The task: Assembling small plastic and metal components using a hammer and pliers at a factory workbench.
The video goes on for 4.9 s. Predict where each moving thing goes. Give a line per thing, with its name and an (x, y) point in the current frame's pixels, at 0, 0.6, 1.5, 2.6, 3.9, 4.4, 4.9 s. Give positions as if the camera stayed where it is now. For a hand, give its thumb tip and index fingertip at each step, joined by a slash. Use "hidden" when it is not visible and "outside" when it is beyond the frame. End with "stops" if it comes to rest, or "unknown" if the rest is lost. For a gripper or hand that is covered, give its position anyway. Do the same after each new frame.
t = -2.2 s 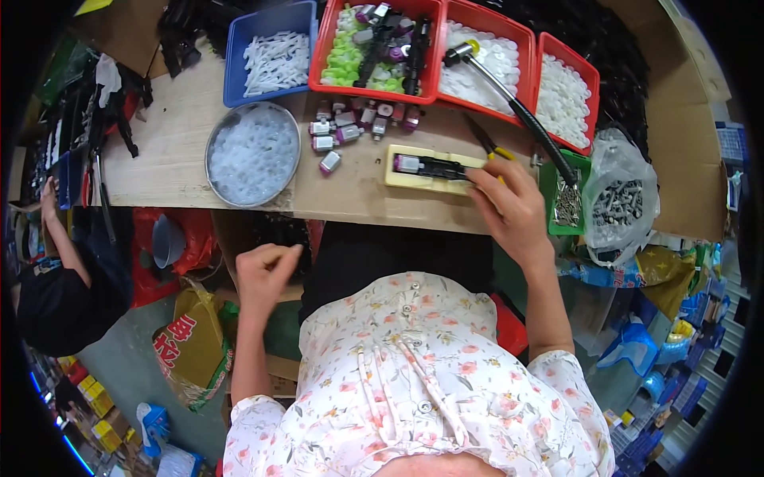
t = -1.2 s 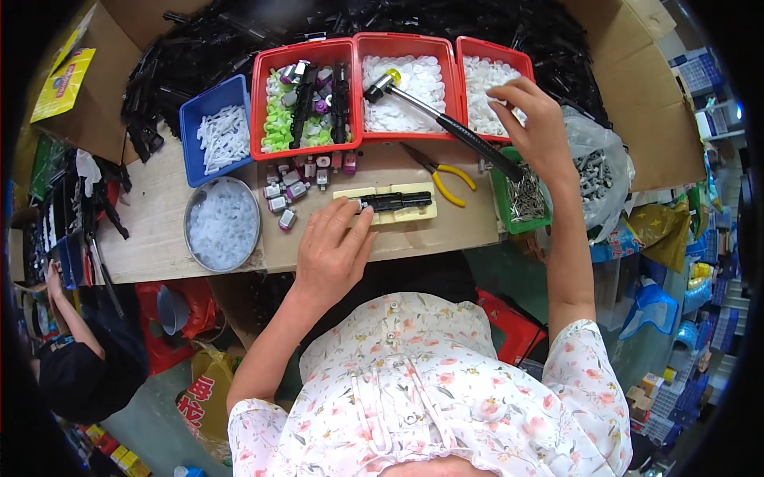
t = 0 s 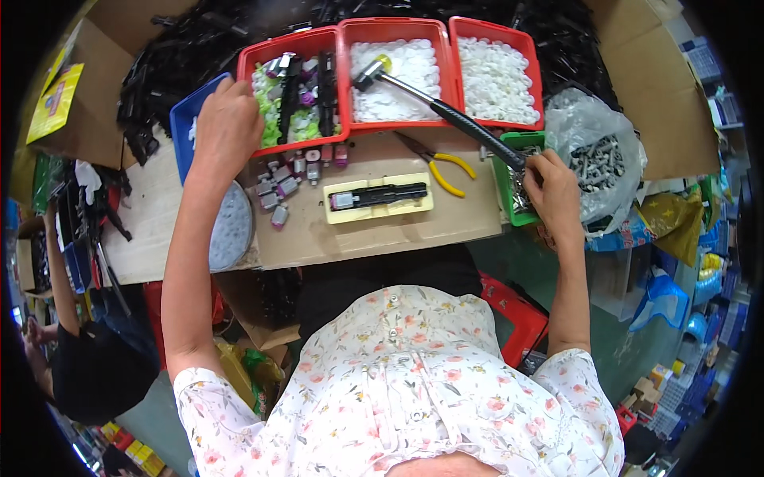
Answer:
thin metal axle pin: hidden (573, 184) (389, 193) (383, 204) hidden hidden hidden
left hand: (253, 115)/(249, 116) (259, 109)/(258, 104) (362, 195)/(363, 192) (366, 211)/(368, 200) (372, 228)/(366, 207) stops
right hand: (532, 170)/(532, 165) (566, 174)/(567, 170) (405, 200)/(400, 193) (395, 198)/(390, 183) (383, 201)/(378, 191) stops

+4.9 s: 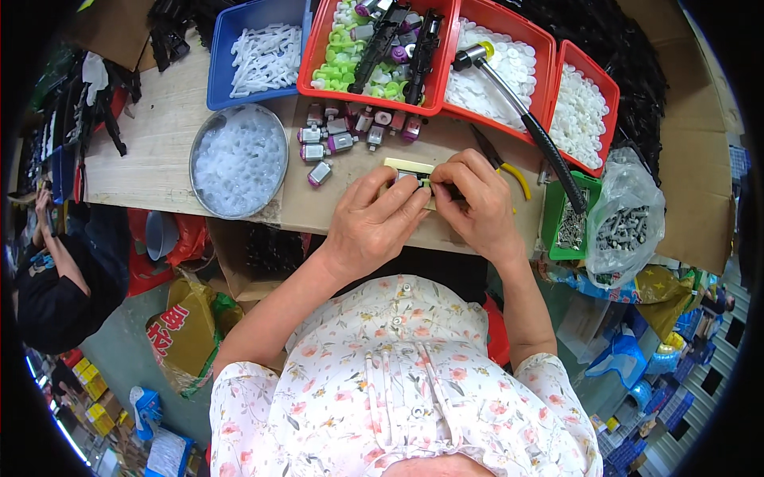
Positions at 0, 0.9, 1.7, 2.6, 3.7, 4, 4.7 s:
white plastic gear: hidden hidden hidden (478, 112) (464, 148) (448, 162) (440, 189)
thin metal axle pin: hidden hidden (597, 210) (490, 116) (468, 145) (452, 158) (443, 186)
left hand: (415, 211)/(423, 192) (458, 103)/(461, 96) (468, 84)/(469, 80) (468, 107)/(467, 99) (461, 141)/(463, 128) (443, 167)/(446, 152) (438, 202)/(441, 171)
right hand: (440, 186)/(441, 178) (577, 215)/(582, 207) (603, 208)/(604, 201) (493, 126)/(502, 117) (477, 148)/(477, 137) (462, 157)/(455, 151) (454, 196)/(457, 186)

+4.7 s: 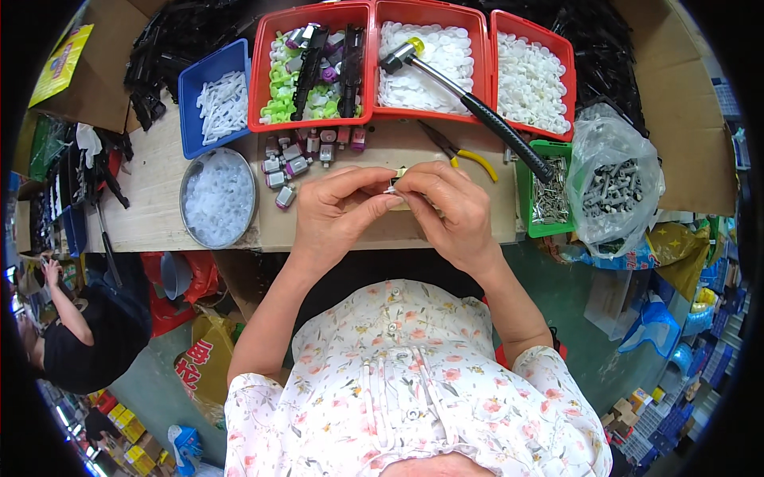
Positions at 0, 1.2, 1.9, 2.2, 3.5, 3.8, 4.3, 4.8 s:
small white plastic cam gear: hidden hidden hidden hidden hidden (507, 90) (472, 116) (465, 165)
thin metal axle pin: hidden hidden hidden hidden hidden hidden (555, 160) (475, 168)
left hand: (393, 203)/(390, 173) (377, 220)/(386, 200) (374, 222)/(384, 204) (377, 218)/(383, 200) (491, 88)/(502, 85) (500, 92)/(508, 86) (467, 120)/(472, 105) (459, 171)/(466, 149)
right hand: (407, 194)/(405, 183) (404, 197)/(398, 187) (411, 215)/(397, 196) (506, 172)/(503, 154) (534, 182)/(537, 178) (532, 181)/(536, 179) (562, 163)/(562, 160) (484, 172)/(490, 164)

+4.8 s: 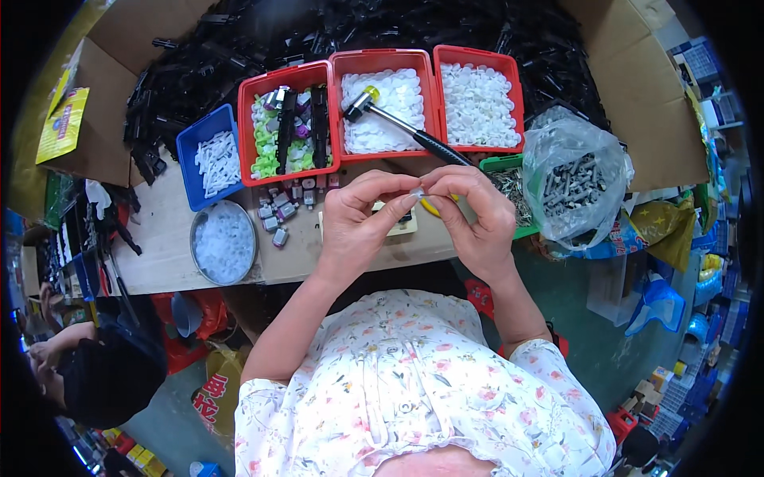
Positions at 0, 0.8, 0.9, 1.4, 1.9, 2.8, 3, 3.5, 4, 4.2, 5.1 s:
small white plastic cam gear: (417, 193) (401, 200) (400, 201) (393, 208) (389, 212) (374, 218) stops
thin metal axle pin: (424, 194) (405, 198) (404, 199) (395, 203) (387, 207) (370, 212) (370, 216) (371, 214) (373, 219) (376, 230) hidden
left hand: (413, 199)/(417, 180) (396, 202)/(401, 188) (395, 203)/(400, 189) (388, 209)/(393, 197) (382, 220)/(383, 203) (357, 218)/(368, 195) (357, 222)/(371, 197) (375, 230)/(374, 201) (378, 235)/(375, 207) (378, 237)/(373, 207) (367, 248)/(364, 230)
right hand: (433, 196)/(435, 190) (416, 198)/(416, 193) (414, 200)/(414, 192) (407, 204)/(406, 196) (394, 207)/(395, 199) (386, 222)/(380, 209) (387, 226)/(380, 213) stops

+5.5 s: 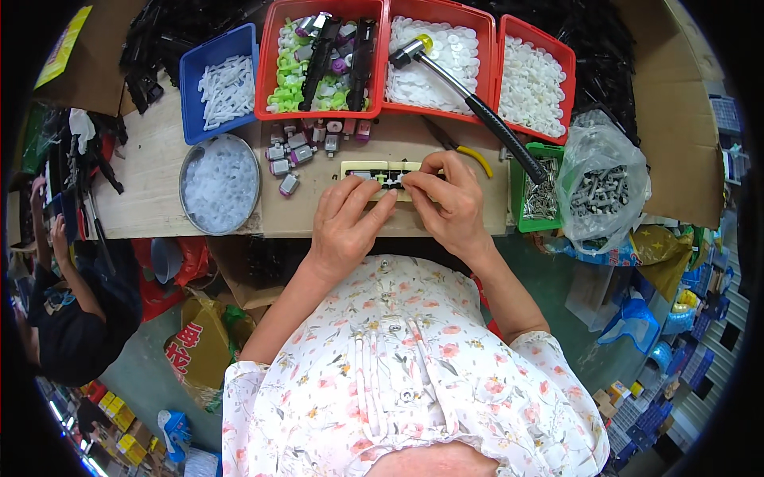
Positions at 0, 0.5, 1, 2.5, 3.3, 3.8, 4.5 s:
white plastic nozzle tube: hidden hidden hidden (227, 109) (219, 85) (220, 157) (226, 163)
gray plastic piston cylinder: hidden hidden hidden hidden (604, 184) (580, 171) (477, 176)
left hand: (388, 214)/(391, 194) (387, 210)/(394, 191) (380, 207)/(390, 193) (241, 103)/(242, 93) (221, 67)/(222, 69) (218, 160)/(216, 157) (228, 169)/(227, 162)
right hand: (410, 189)/(410, 179) (413, 185)/(406, 168) (409, 199)/(398, 178) (593, 194)/(596, 180) (603, 184)/(606, 171) (574, 177)/(577, 155) (476, 186)/(476, 161)

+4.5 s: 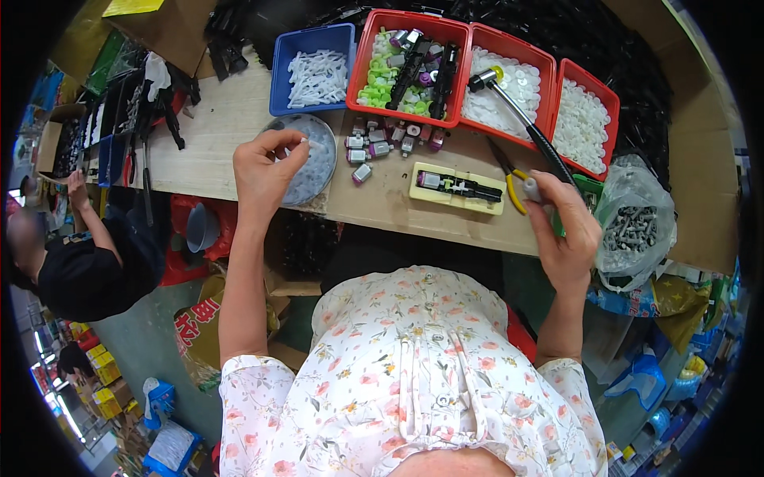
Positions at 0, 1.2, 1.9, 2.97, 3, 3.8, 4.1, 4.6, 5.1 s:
white plastic nozzle tube: (303, 142) (437, 177) (454, 179) (466, 187) (466, 187) (465, 184) (473, 188) (478, 188) (506, 193)
gray plastic piston cylinder: (531, 188) (464, 183) (471, 187) (479, 194) (479, 194) (478, 189) (481, 192) (487, 193) (491, 190)
left hand: (305, 147)/(303, 141) (423, 178)/(423, 175) (442, 183)/(443, 172) (456, 190)/(458, 179) (456, 190)/(458, 178) (449, 197)/(456, 176) (452, 203)/(464, 184) (454, 204)/(464, 185) (447, 199)/(455, 180)
right hand: (529, 199)/(533, 175) (471, 199)/(476, 184) (476, 212)/(482, 184) (481, 217)/(485, 194) (482, 217)/(486, 194) (489, 210)/(490, 188) (489, 209)/(491, 188) (502, 208)/(506, 187) (614, 78)/(606, 63)

